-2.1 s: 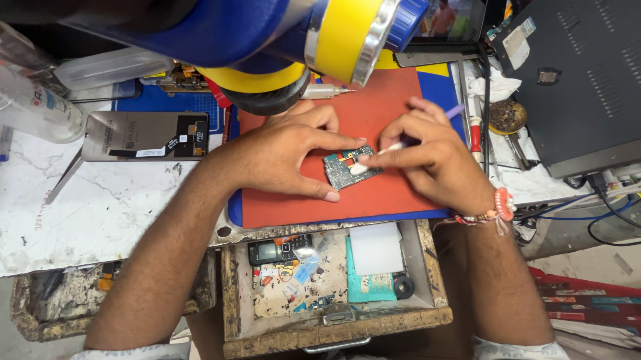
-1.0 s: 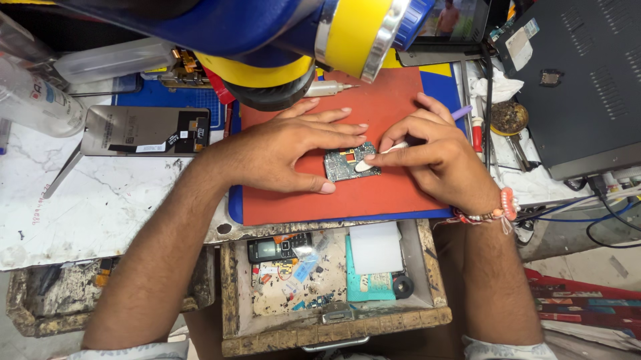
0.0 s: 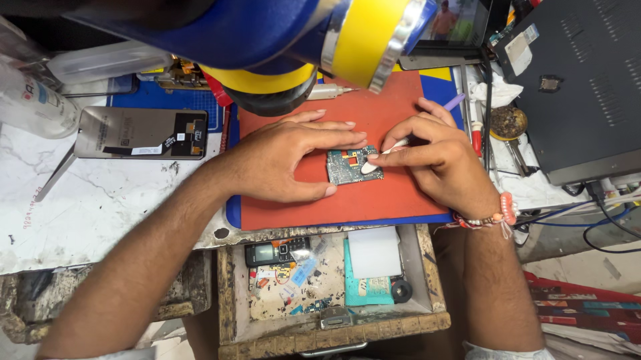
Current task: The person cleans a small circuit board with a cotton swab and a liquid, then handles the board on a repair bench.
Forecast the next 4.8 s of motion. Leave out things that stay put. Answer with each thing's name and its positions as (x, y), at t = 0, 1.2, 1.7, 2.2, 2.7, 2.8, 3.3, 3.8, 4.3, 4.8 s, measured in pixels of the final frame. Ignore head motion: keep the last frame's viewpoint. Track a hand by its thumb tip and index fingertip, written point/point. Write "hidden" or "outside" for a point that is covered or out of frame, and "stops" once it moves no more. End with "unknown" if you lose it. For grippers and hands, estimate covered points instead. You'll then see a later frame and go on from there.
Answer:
purple and white toothbrush: (402, 143) (392, 155) (395, 151) (394, 155) (394, 155) (401, 143) (400, 144) (400, 146) (402, 145) (404, 143)
right hand: (403, 160)/(374, 161) (394, 171)/(365, 169) (399, 169)/(367, 167) (397, 169)/(369, 174) (395, 167)/(368, 172) (397, 159)/(370, 163) (397, 158)/(369, 164) (400, 162)/(372, 166) stops

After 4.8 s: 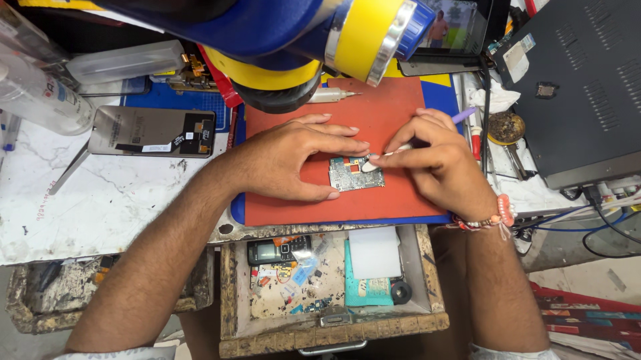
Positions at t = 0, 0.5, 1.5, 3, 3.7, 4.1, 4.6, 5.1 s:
purple and white toothbrush: (405, 147) (404, 147) (396, 156) (394, 161) (400, 150) (394, 159) (395, 158) (397, 155)

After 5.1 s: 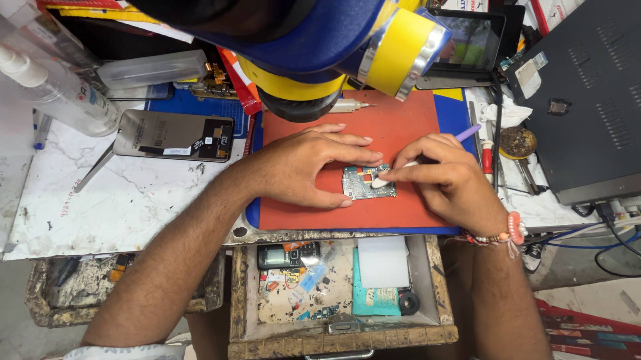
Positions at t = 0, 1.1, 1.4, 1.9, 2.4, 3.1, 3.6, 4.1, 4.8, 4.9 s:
small circuit board: (369, 182) (368, 180) (366, 180) (365, 181) (366, 182) (368, 182) (364, 180) (354, 178) (359, 181) (359, 181)
left hand: (343, 206)/(379, 161) (342, 206)/(377, 159) (341, 205)/(378, 159) (340, 206)/(376, 160) (340, 206)/(376, 161) (342, 207)/(378, 161) (339, 202)/(371, 161) (336, 197)/(361, 156) (341, 204)/(367, 157) (343, 204)/(367, 157)
right hand: (415, 181)/(386, 179) (409, 182)/(383, 179) (402, 186)/(381, 183) (403, 186)/(378, 184) (410, 181)/(383, 177) (415, 177)/(387, 177) (408, 178)/(378, 176) (395, 173)/(370, 170) (396, 174)/(377, 168) (395, 178)/(375, 174)

